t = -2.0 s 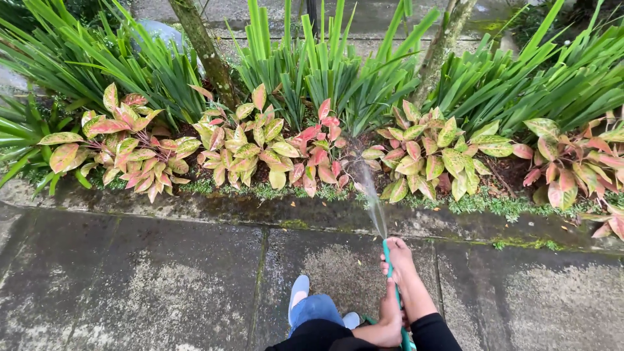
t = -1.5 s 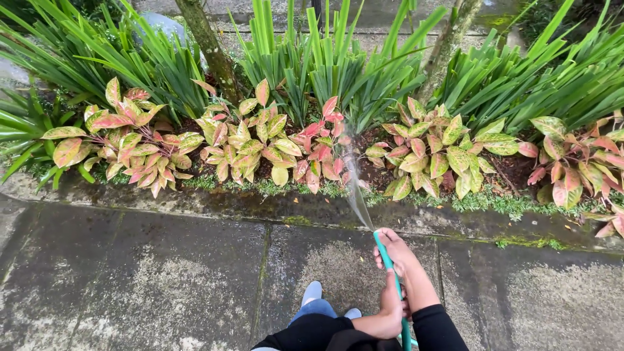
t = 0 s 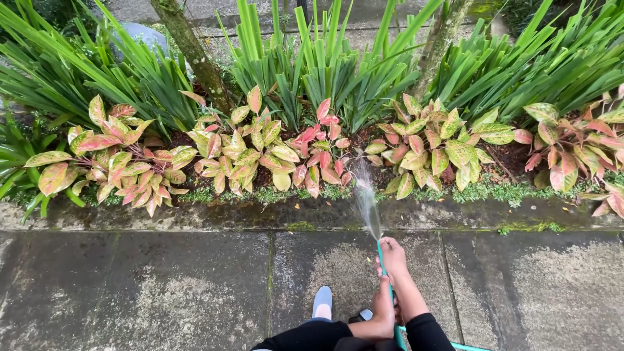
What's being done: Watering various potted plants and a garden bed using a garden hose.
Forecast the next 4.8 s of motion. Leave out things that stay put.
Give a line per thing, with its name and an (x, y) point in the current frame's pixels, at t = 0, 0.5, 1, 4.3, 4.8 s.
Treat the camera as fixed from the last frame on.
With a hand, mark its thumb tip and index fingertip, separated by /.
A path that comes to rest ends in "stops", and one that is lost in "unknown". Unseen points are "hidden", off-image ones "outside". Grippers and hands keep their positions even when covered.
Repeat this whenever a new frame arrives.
teal garden hose: (389, 288) (383, 283) (386, 283) outside outside
left hand: (384, 276)/(390, 302) (378, 276)/(390, 294) (380, 274)/(390, 293) (601, 284)/(621, 312) outside/(609, 312)
right hand: (382, 241)/(378, 243) (363, 235)/(359, 237) (372, 231)/(367, 233) (621, 245)/(617, 245) outside

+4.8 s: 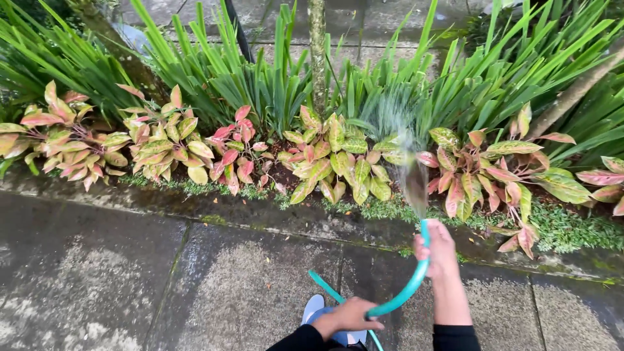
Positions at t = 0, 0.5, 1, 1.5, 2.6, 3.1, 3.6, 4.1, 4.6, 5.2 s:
teal garden hose: (408, 292) (360, 318) (409, 318) (421, 334) outside (452, 329) (524, 276) (585, 270) outside outside
left hand: (380, 321)/(371, 319) (309, 275)/(305, 294) (349, 281)/(335, 296) (363, 292)/(346, 306) (381, 294)/(363, 302) (415, 266)/(396, 273) (477, 248)/(456, 250) (534, 250)/(503, 256) (595, 302)/(564, 310) (612, 309)/(575, 316)
right hand: (428, 223)/(422, 226) (398, 258)/(395, 259) (463, 277)/(460, 284) (484, 297)/(480, 299) (507, 332)/(502, 341) (510, 302)/(503, 313) (585, 236)/(580, 246) outside outside outside

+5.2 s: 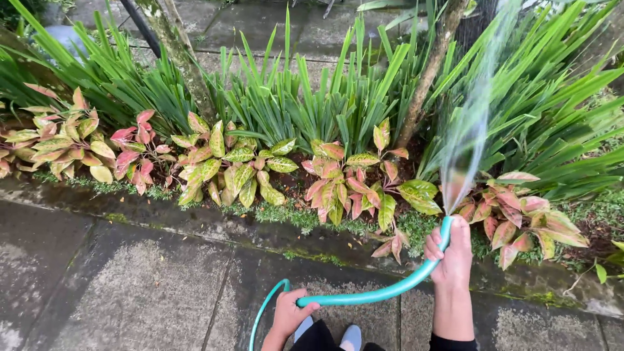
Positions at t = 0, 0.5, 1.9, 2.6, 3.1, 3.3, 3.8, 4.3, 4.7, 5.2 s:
teal garden hose: (383, 293) (357, 297) (345, 323) (285, 331) (298, 324) (298, 323) (293, 302) (328, 293) (388, 291) (382, 317)
left hand: (318, 304)/(301, 311) (301, 308)/(284, 319) (286, 309)/(279, 327) (213, 334)/(228, 346) (230, 321)/(237, 341) (231, 318)/(244, 332) (222, 323)/(236, 339) (268, 300)/(264, 326) (322, 291)/(313, 317) (324, 292)/(311, 312)
right hand: (455, 221)/(450, 226) (414, 240)/(412, 243) (397, 271)/(396, 269) (308, 255)/(309, 255) (327, 256)/(327, 264) (327, 253)/(327, 258) (325, 224)/(321, 232) (396, 252)/(390, 253) (464, 254)/(463, 246) (457, 295)/(455, 290)

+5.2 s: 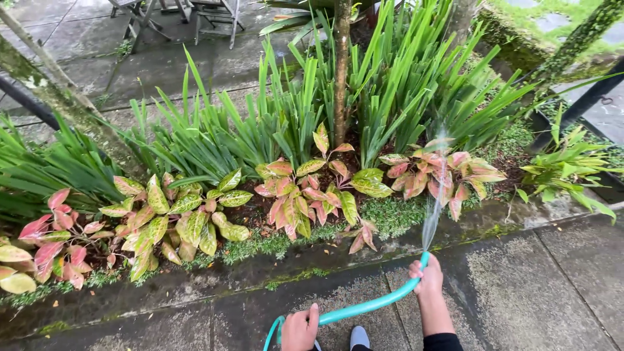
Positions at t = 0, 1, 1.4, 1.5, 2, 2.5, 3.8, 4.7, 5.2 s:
teal garden hose: (375, 304) (393, 306) (393, 303) (391, 303) (360, 307) (360, 309) (375, 309) (370, 289) (375, 297)
left hand: (316, 305)/(311, 329) (328, 308)/(322, 332) (327, 306)/(323, 331) (326, 306)/(320, 332) (303, 304)/(296, 328) (301, 309)/(295, 333) (306, 312)/(299, 333) stops
right hand: (428, 256)/(425, 252) (456, 261)/(455, 257) (456, 265)/(457, 263) (453, 264)/(451, 260) (398, 259)/(394, 256) (405, 262)/(397, 254) (421, 229)/(417, 227) (411, 197)/(406, 197) (424, 222)/(418, 220)

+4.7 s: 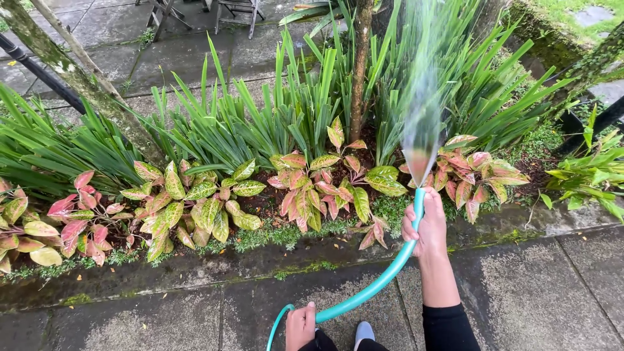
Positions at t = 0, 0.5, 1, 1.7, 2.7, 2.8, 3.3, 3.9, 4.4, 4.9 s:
teal garden hose: (378, 285) (383, 293) (388, 298) (400, 303) (407, 317) (402, 317) (357, 316) (343, 323) (336, 324) (363, 320)
left hand: (312, 303)/(309, 325) (316, 303)/(308, 325) (319, 302)/(310, 323) (331, 301)/(319, 322) (343, 303)/(330, 323) (338, 302)/(325, 322) (300, 303)/(291, 328) (289, 315)/(283, 341) (278, 322)/(273, 348) (304, 319)/(297, 341)
right hand: (426, 194)/(420, 194) (438, 221)/(432, 219) (446, 243)/(442, 238) (473, 264)/(472, 258) (475, 291)/(475, 289) (467, 289)/(463, 282) (394, 277)/(390, 272) (374, 278)/(369, 282) (364, 273)/(357, 269) (406, 265)/(397, 258)

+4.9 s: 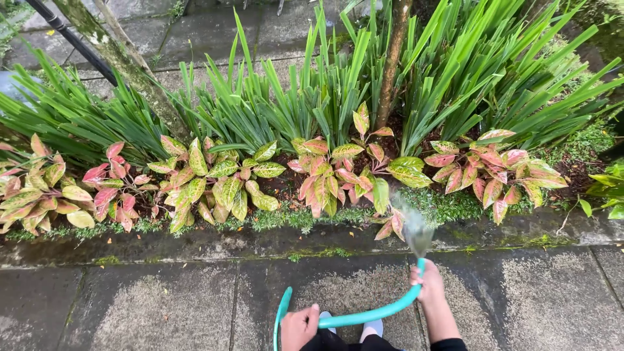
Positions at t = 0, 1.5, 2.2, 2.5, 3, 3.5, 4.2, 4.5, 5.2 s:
teal garden hose: (375, 314) outside outside outside outside outside outside outside outside
left hand: (316, 307)/(308, 327) (414, 343)/outside outside outside outside outside outside outside outside
right hand: (425, 264)/(415, 256) (613, 348)/(603, 347) outside outside outside outside outside outside outside

